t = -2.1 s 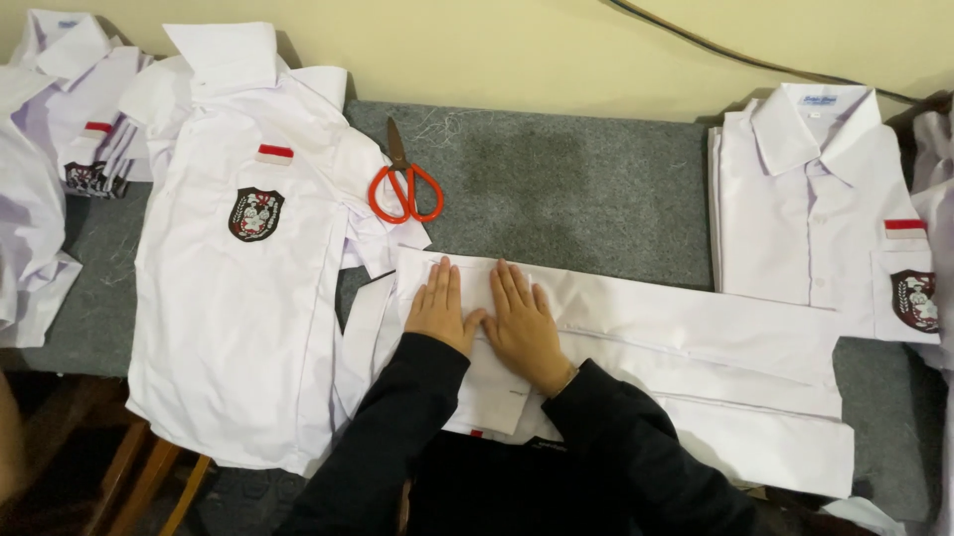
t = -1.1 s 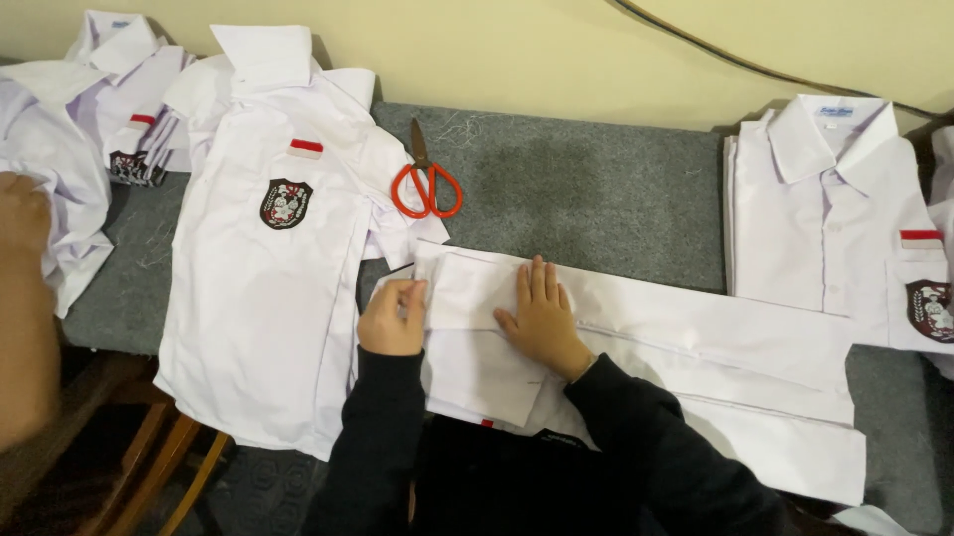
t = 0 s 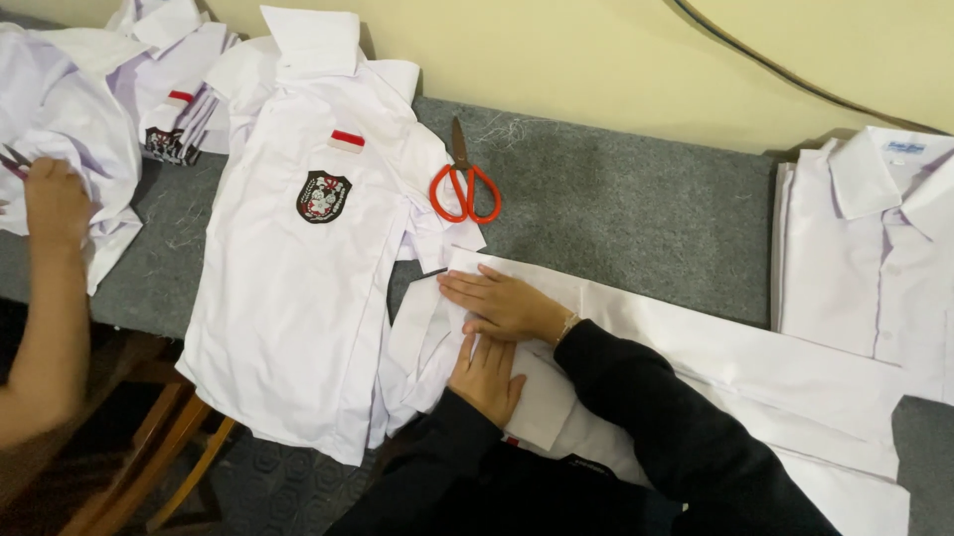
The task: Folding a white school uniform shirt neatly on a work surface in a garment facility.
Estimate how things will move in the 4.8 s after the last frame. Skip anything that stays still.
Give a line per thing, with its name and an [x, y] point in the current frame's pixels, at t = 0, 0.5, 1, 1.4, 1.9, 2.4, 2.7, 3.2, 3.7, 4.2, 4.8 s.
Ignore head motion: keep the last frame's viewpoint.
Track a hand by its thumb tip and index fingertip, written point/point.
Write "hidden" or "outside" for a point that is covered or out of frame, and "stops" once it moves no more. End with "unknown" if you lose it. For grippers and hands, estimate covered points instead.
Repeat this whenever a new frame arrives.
white school uniform shirt: [656, 369] [661, 389] [663, 384] [668, 377] [636, 393] [641, 396] [639, 395] [640, 397] [665, 399] [643, 395] [643, 397]
left hand: [524, 375]/[513, 334] [521, 379]/[515, 333] [528, 280]/[541, 257] [479, 266]/[507, 252] [469, 268]/[505, 253] [471, 270]/[505, 254] [470, 270]/[505, 254] [469, 270]/[501, 255] [386, 245]/[411, 223] [445, 258]/[430, 265] [448, 263]/[436, 263]
right hand: [460, 338]/[439, 291] [449, 298]/[441, 260] [555, 303]/[558, 270] [651, 287]/[610, 274] [736, 317]/[685, 297] [864, 369]/[803, 335] [949, 413]/[893, 369] outside/[904, 372] outside [897, 394]/[913, 399] [901, 391]/[905, 412]

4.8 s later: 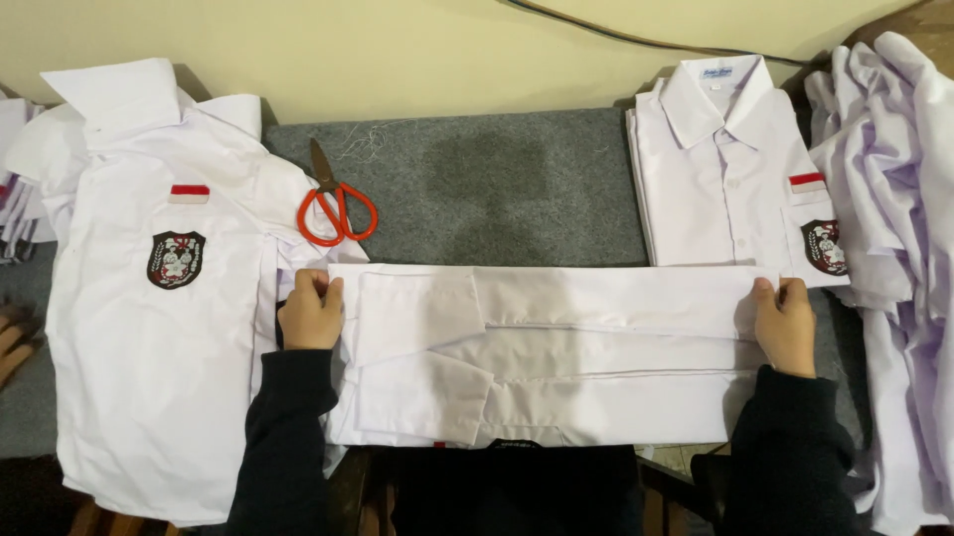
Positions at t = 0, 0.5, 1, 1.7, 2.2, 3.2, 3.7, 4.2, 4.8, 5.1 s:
white school uniform shirt: [555, 354] [556, 316] [552, 301] [551, 303] stops
left hand: [336, 282]/[325, 286] [324, 244]/[313, 245] [321, 290]/[297, 266] [340, 370]/[327, 374] [342, 379]/[330, 374] [452, 333]/[462, 303] [426, 334]/[447, 307] stops
right hand: [764, 281]/[773, 297] [801, 247]/[808, 256] [799, 255]/[783, 255] [782, 367]/[791, 369] [781, 359]/[797, 364] [559, 339]/[520, 322] [704, 326]/[648, 314] [668, 330]/[628, 299] [711, 330]/[657, 317] [815, 333]/[754, 318]

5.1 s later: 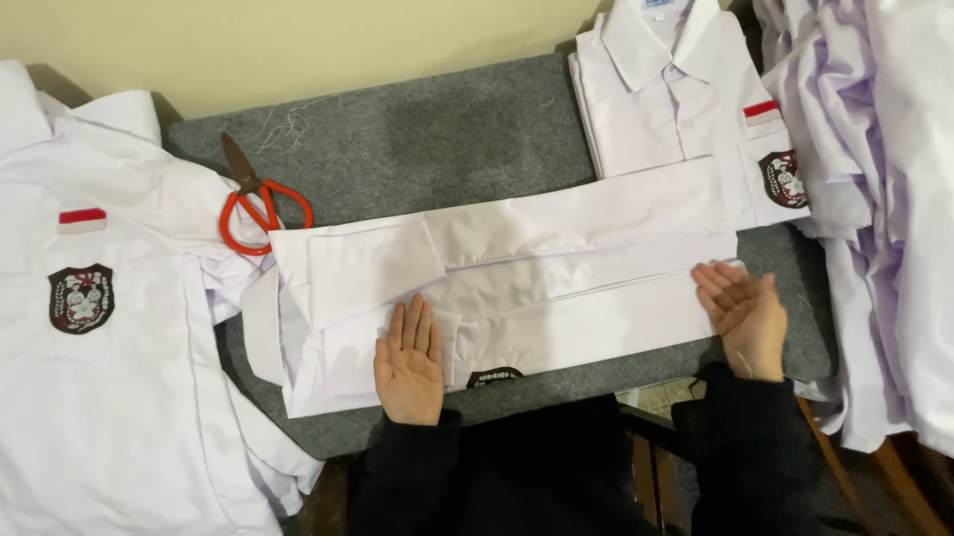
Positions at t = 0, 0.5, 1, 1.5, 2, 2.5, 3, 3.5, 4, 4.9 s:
white school uniform shirt: [510, 289] [509, 286] [508, 288] [508, 288] [483, 300] [483, 300] [488, 293] [493, 290] [496, 282] [527, 262]
left hand: [379, 339]/[402, 305] [350, 345]/[358, 309] [286, 383]/[300, 343] [270, 380]/[272, 340] [134, 436]/[128, 391] [278, 386]/[268, 383] [297, 385]/[297, 400] [297, 392]/[293, 395] [294, 397]/[292, 393] [310, 246]/[317, 223]
right hand: [776, 275]/[716, 266] [782, 276]/[731, 266] [785, 276]/[732, 265] [782, 277]/[732, 267] [798, 251]/[766, 237] [339, 198]/[308, 216] [315, 207]/[294, 228] [308, 200]/[291, 215] [298, 211]/[278, 226] [465, 184]/[445, 186]

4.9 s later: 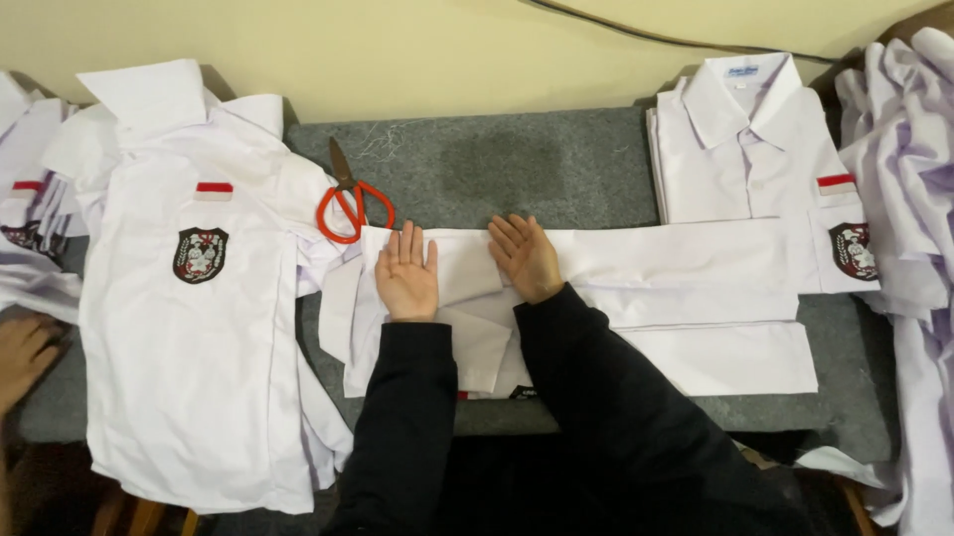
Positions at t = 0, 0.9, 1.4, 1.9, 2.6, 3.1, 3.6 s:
white school uniform shirt: [581, 298] [562, 315] [567, 315] [558, 319] [567, 314] [580, 313] [586, 307]
left hand: [384, 251]/[394, 231] [374, 257]/[393, 233] [378, 263]/[388, 223] [667, 389]/[672, 344] [755, 372]/[774, 338] [795, 362]/[803, 325] [668, 292]/[645, 253]
right hand: [534, 217]/[513, 217] [817, 246]/[769, 227] [862, 320]/[863, 305] [789, 353]/[812, 358] [884, 353]/[816, 324] [795, 344]/[758, 328] [861, 332]/[821, 319]

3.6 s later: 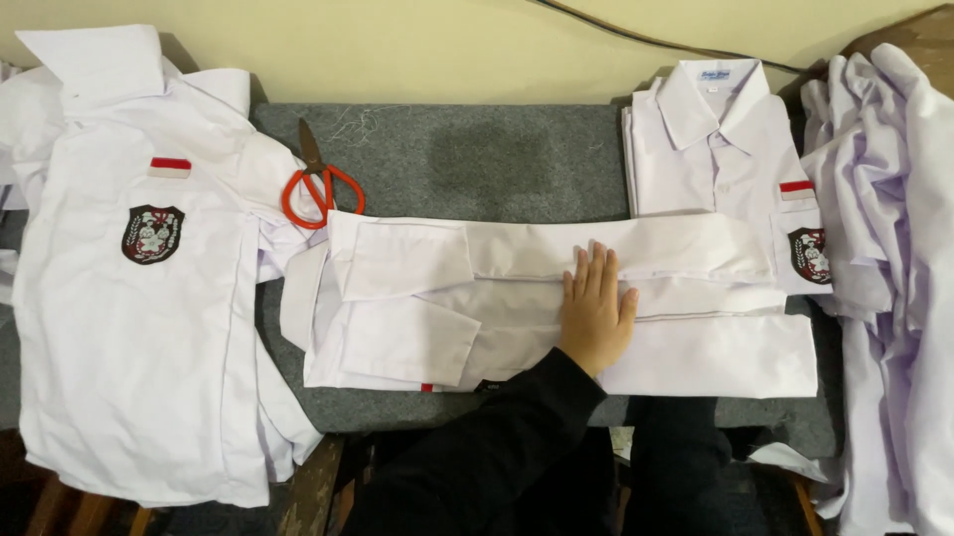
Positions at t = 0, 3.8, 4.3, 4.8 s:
white school uniform shirt: [552, 305] [600, 292] [603, 299] [576, 304]
left hand: [633, 292]/[612, 253] [570, 221]/[543, 215] [569, 251]/[553, 234] [555, 362]/[568, 325]

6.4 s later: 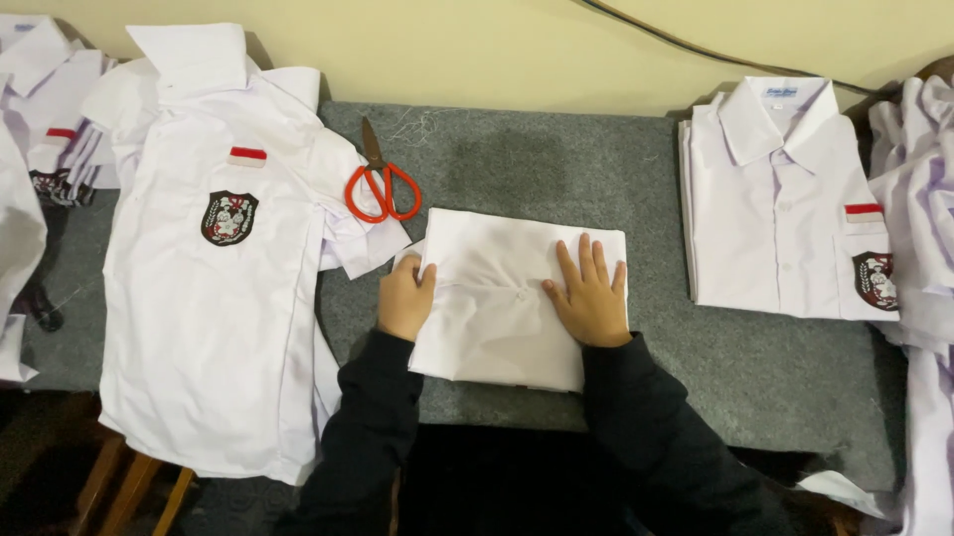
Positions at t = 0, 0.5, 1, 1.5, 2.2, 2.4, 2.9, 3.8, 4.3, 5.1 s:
left hand: [433, 265]/[423, 266] [423, 281]/[405, 261] [421, 340]/[404, 350] [421, 341]/[405, 351] [427, 351]/[411, 360] [429, 352]/[412, 359] [429, 352]/[411, 358] [497, 344]/[483, 303] [435, 328]/[442, 300] [457, 310]/[454, 293]
right hand: [545, 278]/[559, 244] [577, 278]/[584, 244] [620, 371]/[629, 388] [626, 412]/[638, 387] [647, 400]/[647, 398] [645, 403]/[646, 406] [633, 387]/[643, 395] [574, 349]/[592, 306] [570, 353]/[590, 307] [473, 315]/[477, 305]

